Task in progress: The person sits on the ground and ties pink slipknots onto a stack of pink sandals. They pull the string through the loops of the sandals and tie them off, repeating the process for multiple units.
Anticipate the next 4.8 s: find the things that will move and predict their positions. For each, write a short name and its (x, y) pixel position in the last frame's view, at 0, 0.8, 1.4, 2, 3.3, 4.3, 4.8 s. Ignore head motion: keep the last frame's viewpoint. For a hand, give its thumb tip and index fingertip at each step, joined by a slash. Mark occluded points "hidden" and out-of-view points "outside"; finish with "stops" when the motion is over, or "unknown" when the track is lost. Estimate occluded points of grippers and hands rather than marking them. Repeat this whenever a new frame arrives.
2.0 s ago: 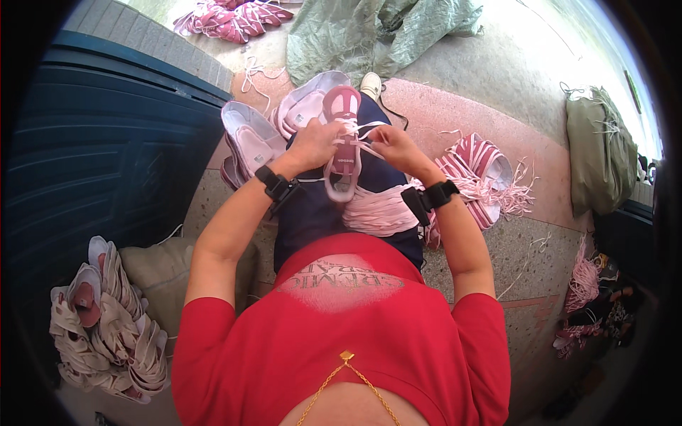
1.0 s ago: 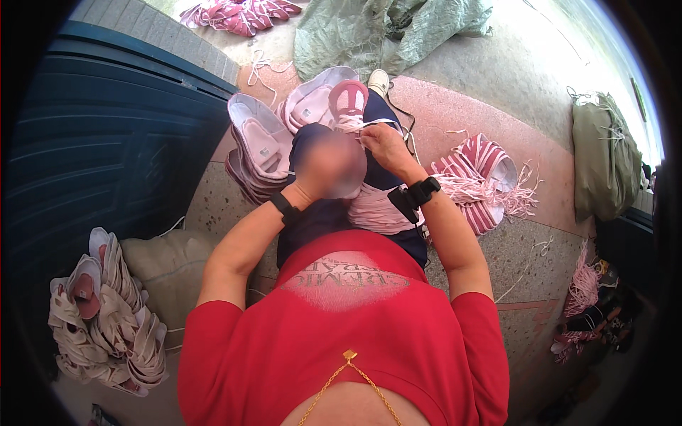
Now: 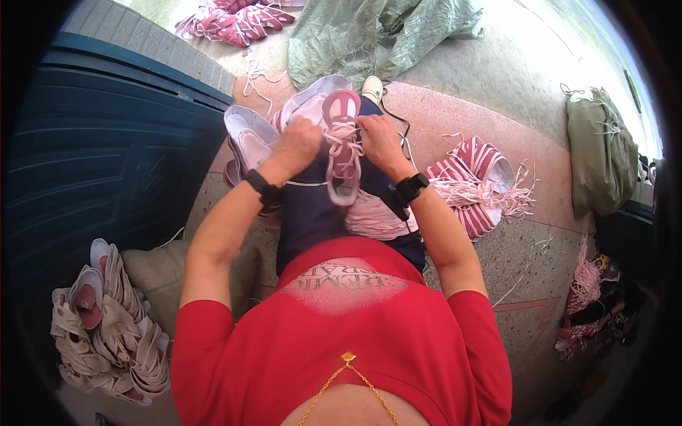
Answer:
pale pink shoelace: (339, 136) (277, 145) (349, 134) (366, 146) (346, 142) (347, 138) (343, 136)
left hand: (314, 140)/(317, 130) (110, 174)/(114, 168) (343, 134)/(339, 129) (329, 123)/(333, 122) (169, 91)/(170, 82) (332, 143)/(332, 143) (332, 157)/(318, 145)
right hand: (363, 132)/(358, 123) (359, 140)/(360, 140) (358, 152)/(364, 156) (496, 167)/(494, 170) (518, 166)/(513, 164) (373, 153)/(372, 152) (359, 146)/(359, 146)

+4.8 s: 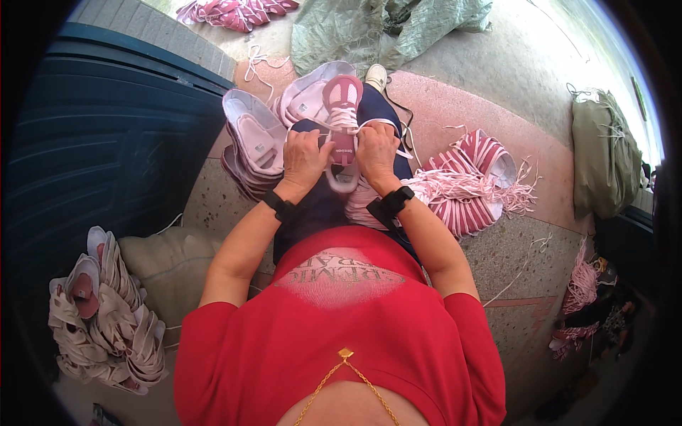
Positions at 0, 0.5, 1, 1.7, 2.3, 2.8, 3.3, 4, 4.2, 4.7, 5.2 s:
pale pink shoelace: (344, 124) (346, 125) (374, 132) (378, 103) (409, 129) (347, 119) (323, 125) (407, 94) (358, 123) (344, 129) (344, 128)
left hand: (332, 144)/(318, 132) (330, 141)/(327, 136) (372, 123)/(374, 109) (373, 102)/(371, 90) (335, 108)/(345, 97) (326, 129)/(328, 123) (306, 119)/(305, 118) (367, 142)/(373, 137) (274, 56)/(285, 63) (303, 125)/(306, 131) (320, 145)/(319, 145)
right hand: (360, 134)/(360, 134) (365, 143)/(369, 142) (366, 142)/(366, 139) (367, 135)/(366, 126) (631, 130)/(620, 113) (341, 144)/(342, 137) (342, 115)/(355, 126) (563, 18)/(540, 29) (559, 53)/(549, 48) (374, 148)/(372, 151) (371, 137)/(368, 140)

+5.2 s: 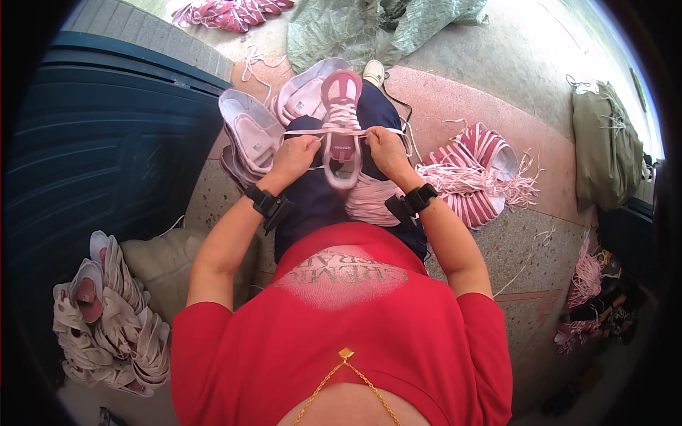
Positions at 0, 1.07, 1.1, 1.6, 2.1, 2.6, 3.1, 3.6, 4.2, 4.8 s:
pink and white shoe upper: (342, 132) (338, 132) (338, 132) (339, 131) (338, 133) (344, 147) (339, 130) (334, 122) (333, 136) (333, 136)
pale pink shoelace: (342, 125) (345, 122) (345, 122) (345, 119) (351, 118) (421, 117) (344, 119) (327, 118) (348, 98) (335, 119)
left hand: (318, 142)/(317, 142) (329, 134)/(324, 138) (330, 134)/(323, 137) (328, 138)/(325, 128) (339, 116)/(335, 115) (371, 124)/(366, 121) (312, 130)/(319, 115) (305, 123)/(306, 119) (347, 124)/(353, 120) (238, 52)/(249, 56)
right hand: (370, 133)/(367, 136) (362, 137)/(366, 137) (362, 137)/(367, 137) (365, 136)/(370, 135) (360, 140)/(358, 136) (528, 85)/(525, 72) (340, 141)/(338, 150) (332, 135)/(330, 139) (390, 28)/(363, 33) (467, 66)/(458, 73)

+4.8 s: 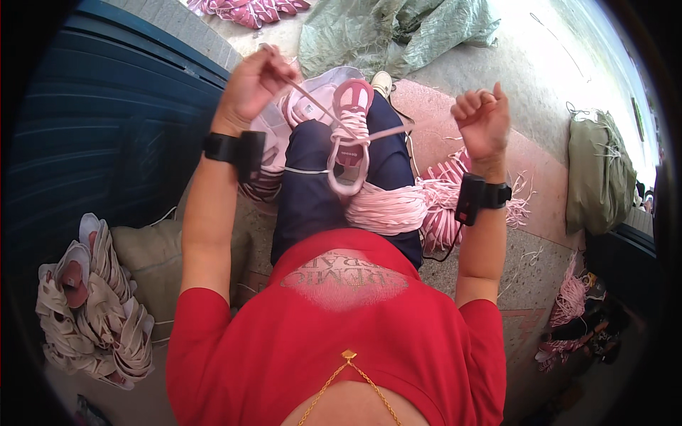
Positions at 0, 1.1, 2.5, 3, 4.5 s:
pink and white shoe upper: (350, 141) (349, 141) (346, 137) (349, 138) (351, 125)
pink and white shoe upper: (272, 144) (272, 144) (272, 144) (260, 125) (238, 122)
left hand: (264, 48)/(274, 53) (336, 145)/(332, 145) (274, 84)/(264, 75) (241, 112)/(228, 105) (207, 112)/(200, 98)
right hand: (482, 92)/(473, 97) (368, 151)/(369, 149) (421, 102)/(424, 96) (367, 127)/(371, 126) (302, 160)/(309, 147)

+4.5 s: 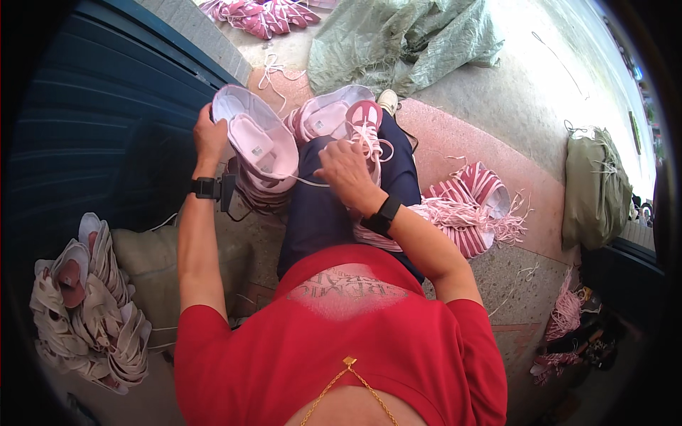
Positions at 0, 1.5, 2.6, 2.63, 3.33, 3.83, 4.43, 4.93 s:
pink and white shoe upper: (256, 133) (361, 145) (360, 147) (362, 149) (364, 147) (361, 153) stops
pale pink shoelace: hidden hidden hidden hidden hidden hidden (389, 183) (423, 160)
left hand: (222, 119)/(216, 105) (342, 192)/(343, 177) (347, 192)/(354, 164) (347, 193)/(356, 164) (354, 205)/(369, 193) (345, 174)/(338, 167) (349, 174)/(341, 162) (351, 176)/(341, 163)
right hand: (316, 175)/(323, 163) (410, 153)/(391, 150) (389, 163)/(375, 154) (391, 165)/(376, 155) (377, 167)/(385, 165) (373, 180)/(378, 172) (384, 180)/(387, 187) (396, 112)/(390, 122)

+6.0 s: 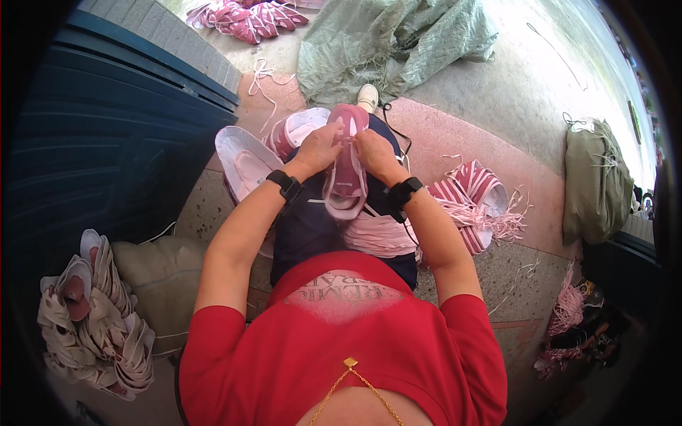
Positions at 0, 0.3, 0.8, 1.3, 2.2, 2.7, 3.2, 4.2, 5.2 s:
pale pink shoelace: (354, 141) (353, 141) (346, 139) (349, 139) (213, 172) (337, 248) (390, 179) (360, 135) (357, 139)
left hand: (341, 146)/(342, 125) (341, 147)/(343, 126) (334, 140)/(342, 122) (334, 141)/(345, 120) (110, 211)/(110, 208) (38, 313)/(36, 305) (233, 103)/(229, 82) (354, 143)/(356, 146) (346, 140)/(346, 137)
right hand: (355, 141)/(360, 145) (353, 143)/(359, 145) (346, 142)/(346, 142) (351, 141)/(353, 136) (366, 170)/(368, 160) (583, 195)/(586, 187) (582, 176)/(581, 166) (364, 142)/(364, 143) (356, 156)/(362, 151)

